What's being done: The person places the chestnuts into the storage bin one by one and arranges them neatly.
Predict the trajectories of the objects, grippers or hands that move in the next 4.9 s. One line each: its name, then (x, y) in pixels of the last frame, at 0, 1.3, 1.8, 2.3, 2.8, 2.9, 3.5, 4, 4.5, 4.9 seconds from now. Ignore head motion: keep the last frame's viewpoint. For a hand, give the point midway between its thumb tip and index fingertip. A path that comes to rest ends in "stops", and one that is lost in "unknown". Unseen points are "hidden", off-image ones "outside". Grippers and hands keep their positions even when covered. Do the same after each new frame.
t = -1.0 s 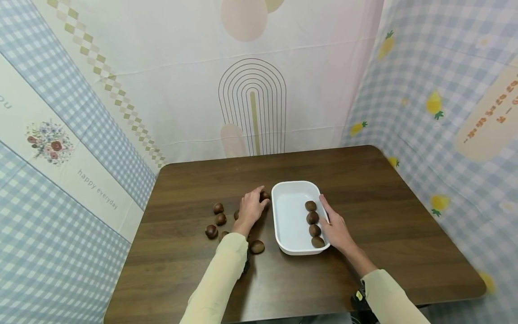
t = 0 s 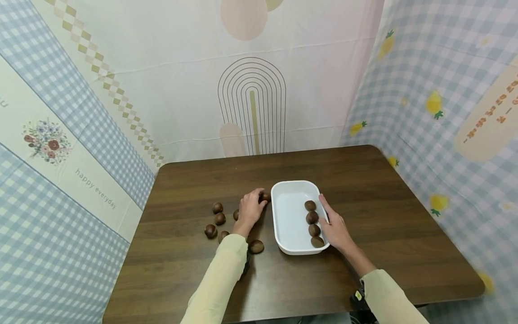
brown chestnut: (265, 197) (263, 196) (259, 187) (267, 177) (283, 176) (286, 178) (294, 184) (298, 189) (299, 194) (301, 196)
left hand: (268, 194) (266, 193) (261, 184) (270, 176) (286, 175) (288, 176) (297, 182) (300, 187) (301, 195) (302, 194)

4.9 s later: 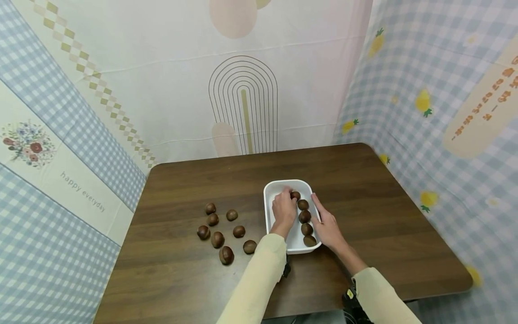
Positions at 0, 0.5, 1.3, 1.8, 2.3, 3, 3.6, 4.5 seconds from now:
brown chestnut: (231, 215) (231, 215) (231, 215) (231, 215) (231, 215) (232, 216) (232, 215) (248, 184)
left hand: (296, 193) (298, 194) (292, 187) (262, 179) (240, 198) (235, 214) (235, 213) (252, 184)

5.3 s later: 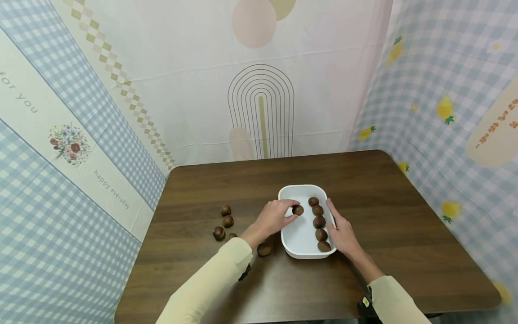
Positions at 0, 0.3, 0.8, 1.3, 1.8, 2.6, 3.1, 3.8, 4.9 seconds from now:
brown chestnut: (298, 210) (307, 224) (312, 241) (312, 247) stops
left hand: (300, 209) (310, 225) (312, 242) (312, 246) (315, 246) (282, 204) (265, 215) (268, 239) (268, 246)

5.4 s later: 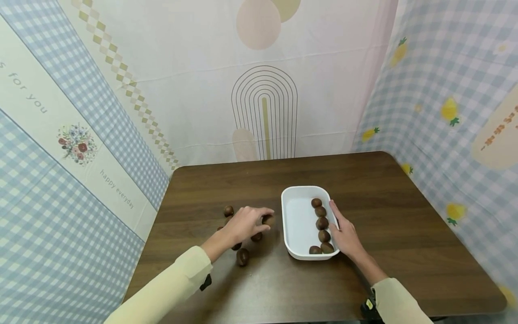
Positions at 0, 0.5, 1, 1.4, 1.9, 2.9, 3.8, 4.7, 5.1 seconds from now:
brown chestnut: (268, 220) (288, 212) (304, 222) (310, 227) (312, 234) (314, 239) stops
left hand: (274, 220) (293, 212) (309, 222) (313, 227) (313, 236) (317, 232) (280, 195) (252, 229) (248, 248)

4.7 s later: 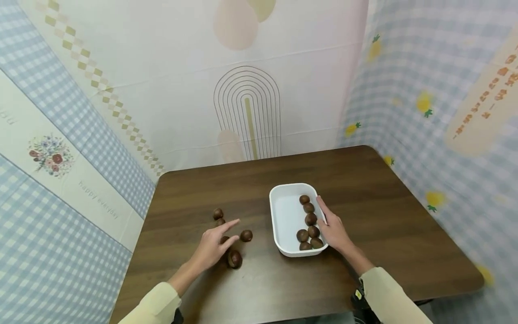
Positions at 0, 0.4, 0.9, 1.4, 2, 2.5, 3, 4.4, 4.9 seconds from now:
brown chestnut: (234, 259) (234, 259) (234, 259) (234, 259) (239, 251) (247, 218) (264, 205) (299, 218) (301, 222)
left hand: (243, 229) (239, 247) (240, 252) (240, 255) (243, 248) (253, 217) (270, 205) (303, 214) (305, 219)

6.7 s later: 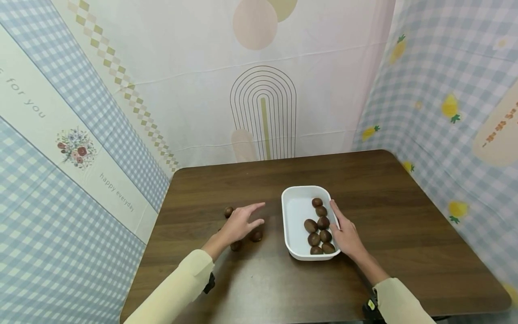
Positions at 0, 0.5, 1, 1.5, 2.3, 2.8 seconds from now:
brown chestnut: (257, 236) (257, 236) (257, 236) (257, 237) (277, 198) (300, 198)
left hand: (266, 212) (263, 227) (262, 233) (262, 234) (283, 199) (305, 196)

